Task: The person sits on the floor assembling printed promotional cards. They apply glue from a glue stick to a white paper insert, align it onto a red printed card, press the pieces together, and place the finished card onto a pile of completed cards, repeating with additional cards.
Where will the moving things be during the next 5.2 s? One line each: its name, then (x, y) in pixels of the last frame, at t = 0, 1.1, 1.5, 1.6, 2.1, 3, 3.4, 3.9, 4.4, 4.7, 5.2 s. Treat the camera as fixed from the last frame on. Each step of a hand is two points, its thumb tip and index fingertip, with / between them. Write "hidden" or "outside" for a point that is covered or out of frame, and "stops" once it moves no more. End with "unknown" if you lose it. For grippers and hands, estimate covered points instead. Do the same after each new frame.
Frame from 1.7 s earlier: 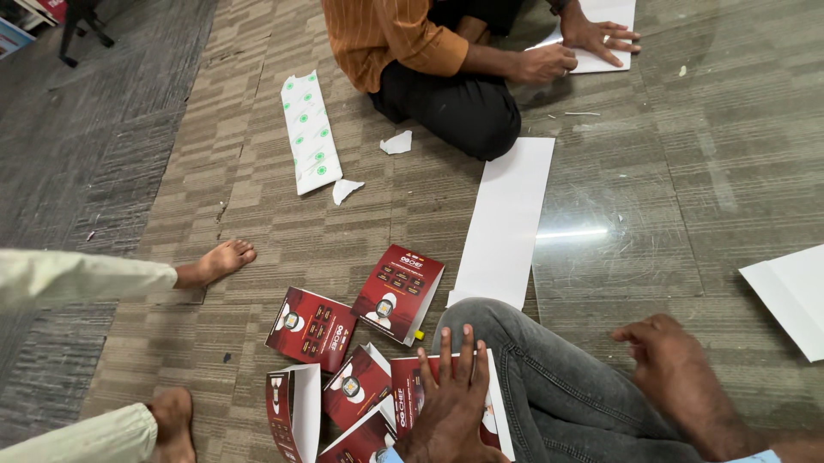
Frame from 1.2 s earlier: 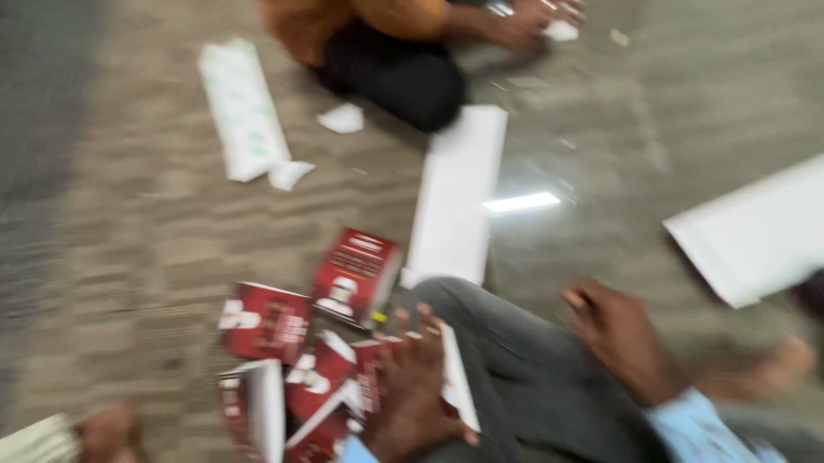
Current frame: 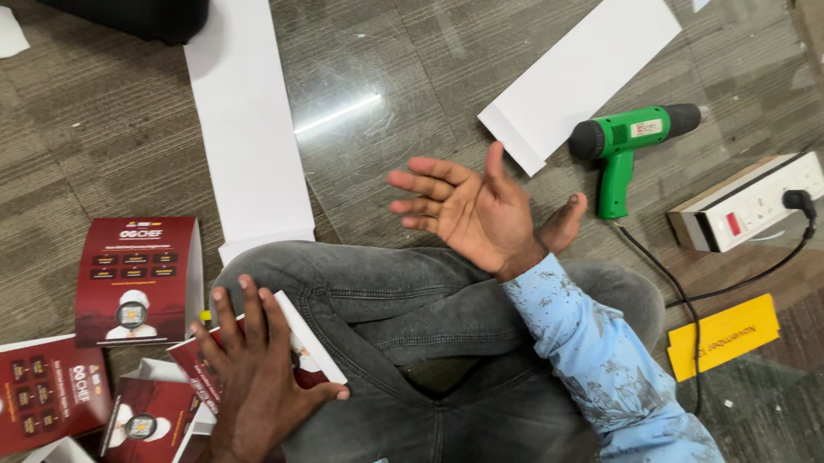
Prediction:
red printed tent card with white inside: (255, 356) (257, 354) (258, 353) (257, 355) (260, 351) (263, 353) (270, 360) (272, 371) (280, 333) (282, 346) (288, 351)
left hand: (351, 390)/(264, 286) (347, 388)/(264, 277) (350, 391)/(267, 274) (349, 391)/(268, 275) (346, 391)/(266, 278) (344, 407)/(256, 290) (337, 445)/(244, 296) outside/(227, 316) (297, 326)/(263, 285) (319, 335)/(309, 297) (352, 432)/(334, 333)
right hand: (492, 146)/(407, 166) (390, 262)/(396, 237) (342, 119)/(340, 106) (331, 127)/(327, 118) (365, 151)/(340, 159) (333, 367)/(340, 346) (326, 392)/(330, 365) (333, 399)/(339, 377) (367, 316)/(348, 304) (369, 317)/(353, 288) (372, 390)/(375, 327)

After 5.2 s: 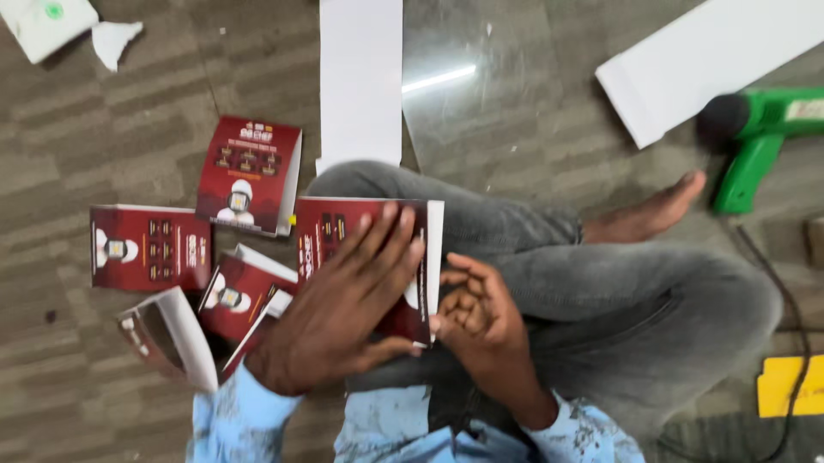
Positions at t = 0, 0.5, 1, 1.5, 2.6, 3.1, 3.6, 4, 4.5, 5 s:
red printed tent card with white inside: (369, 264) (374, 245) (421, 287) (494, 247) (531, 265) (551, 256) (560, 256) (554, 258) (560, 246) (577, 240)
left hand: (418, 354)/(422, 251) (424, 341)/(425, 294) (416, 277)/(401, 208) (421, 277)/(415, 257) (461, 286)/(463, 263) (502, 278)/(494, 249) (516, 286)/(516, 269) (501, 283)/(500, 269) (518, 282)/(510, 254) (548, 282)/(514, 267)
right hand: (439, 325)/(453, 267) (439, 320)/(451, 271) (482, 317)/(473, 289) (565, 276)/(618, 217) (620, 296)/(628, 273) (629, 291)/(647, 269) (646, 294)/(665, 277) (638, 298)/(663, 270) (626, 291)/(640, 277) (645, 297)/(668, 279)

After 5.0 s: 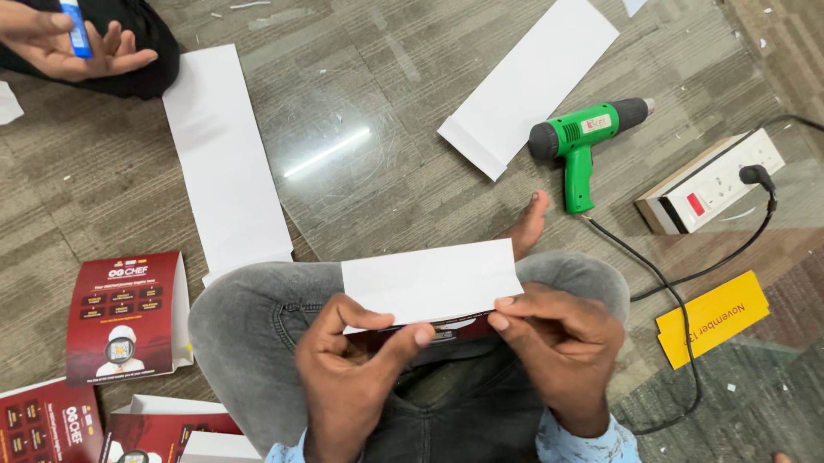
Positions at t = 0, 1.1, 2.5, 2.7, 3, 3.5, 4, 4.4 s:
red printed tent card with white inside: (431, 289) (434, 279) (436, 288) (413, 286) (418, 284) (413, 286) (407, 294) (404, 298)
right hand: (499, 319)/(507, 300) (462, 313)/(520, 222) (468, 327)/(514, 236) (459, 322)/(505, 237) (449, 319)/(495, 237) (438, 317)/(486, 239) (427, 329)/(489, 241) (456, 325)/(498, 249)

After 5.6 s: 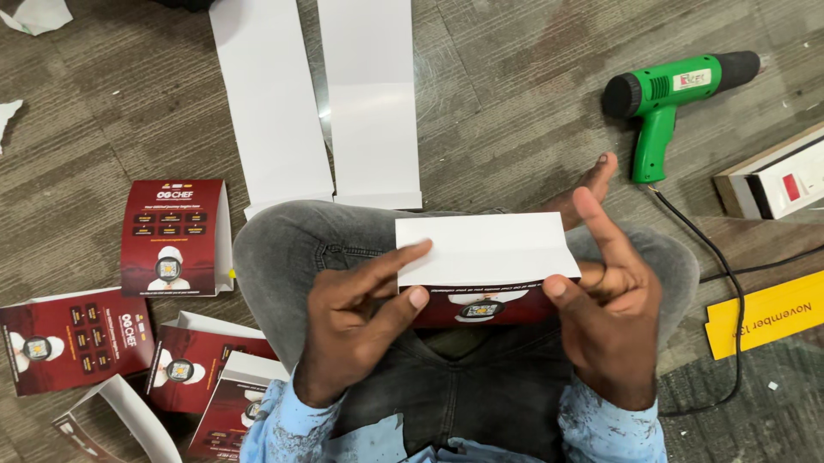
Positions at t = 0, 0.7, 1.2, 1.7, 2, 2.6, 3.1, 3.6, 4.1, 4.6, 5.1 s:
red printed tent card with white inside: (484, 268) (527, 247) (471, 273) (494, 252) (538, 178) hidden hidden hidden hidden hidden hidden
red printed tent card with white inside: (369, 90) (369, 90) (369, 90) (369, 90) (369, 90) (366, 40) (345, 78) (371, 320) (416, 286) (425, 271) (427, 233)
left hand: (420, 292)/(427, 255) (452, 290)/(429, 266) (453, 309)/(443, 251) (460, 322)/(430, 225) (338, 151)/(309, 107) outside (236, 107)/(220, 84) (293, 395)/(255, 325) (367, 334)/(285, 256) (378, 317)/(368, 283) (384, 287)/(371, 264)
right hand: (551, 281)/(582, 204) (542, 296)/(611, 227) (520, 322)/(570, 235) (522, 298)/(570, 219) (617, 176)/(664, 100) (503, 111)/(510, 77) (479, 111)/(481, 86) (463, 235)/(456, 210) (471, 277)/(445, 252) (474, 277)/(450, 246) (514, 269)/(550, 202)

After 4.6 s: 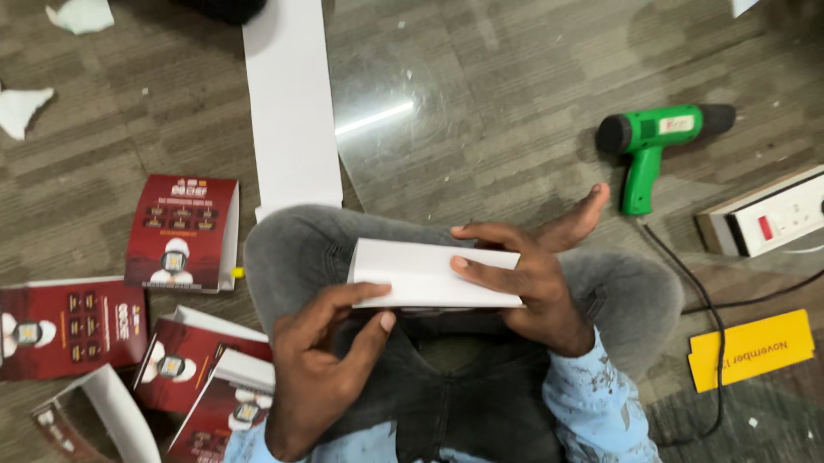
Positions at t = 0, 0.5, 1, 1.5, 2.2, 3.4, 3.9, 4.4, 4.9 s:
red printed tent card with white inside: (435, 275) (438, 240) (438, 244) (459, 236) (434, 247) (454, 250) (457, 248) (455, 255) (510, 277)
left hand: (386, 318)/(379, 284) (392, 291)/(381, 267) (391, 278)/(373, 242) (412, 292)/(393, 248) (400, 234)/(386, 220) (409, 223)/(403, 201) (585, 187)/(582, 167) (608, 202)/(607, 187) (487, 319)/(482, 294)
right hand: (478, 287)/(460, 254) (518, 281)/(553, 221) (512, 265)/(550, 210) (534, 252)/(563, 211) (514, 245)/(531, 216) (520, 263)/(526, 252) (525, 277)/(529, 270) (525, 300)/(530, 250) (526, 321)/(545, 258)

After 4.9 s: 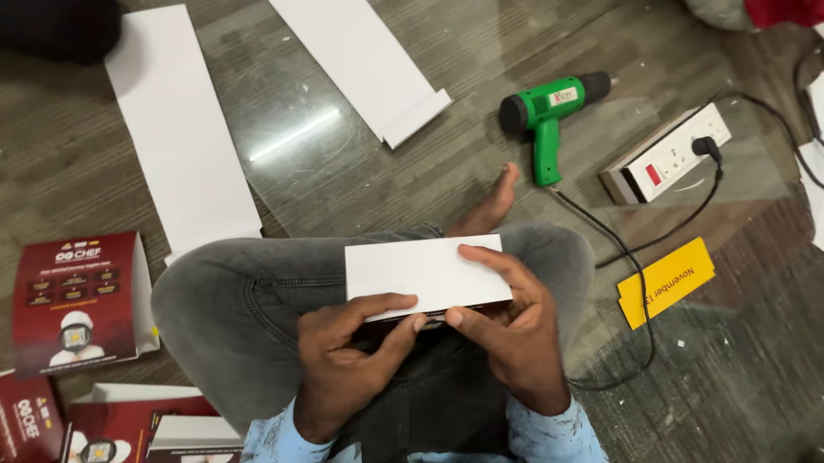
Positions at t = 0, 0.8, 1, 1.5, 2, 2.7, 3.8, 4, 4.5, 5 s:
red printed tent card with white inside: (427, 279) (372, 268) (376, 270) (423, 273) (419, 278) (402, 272) (387, 269) (390, 267) (377, 268) (370, 274)
left hand: (416, 324)/(406, 301) (358, 269)/(351, 251) (352, 270)/(352, 260) (359, 309)/(348, 265) (373, 322)/(373, 291) (386, 258)/(386, 248) (392, 252)/(393, 240) (392, 252)/(394, 240) (390, 253)/(392, 239) (382, 261)/(384, 244)
right hand: (450, 317)/(459, 253) (458, 304)/(449, 269) (455, 308)/(450, 290) (487, 286)/(485, 272) (486, 284)/(485, 268) (473, 281)/(470, 267) (426, 311)/(427, 255) (419, 305)/(426, 270) (417, 308)/(417, 286) (425, 302)/(419, 276)

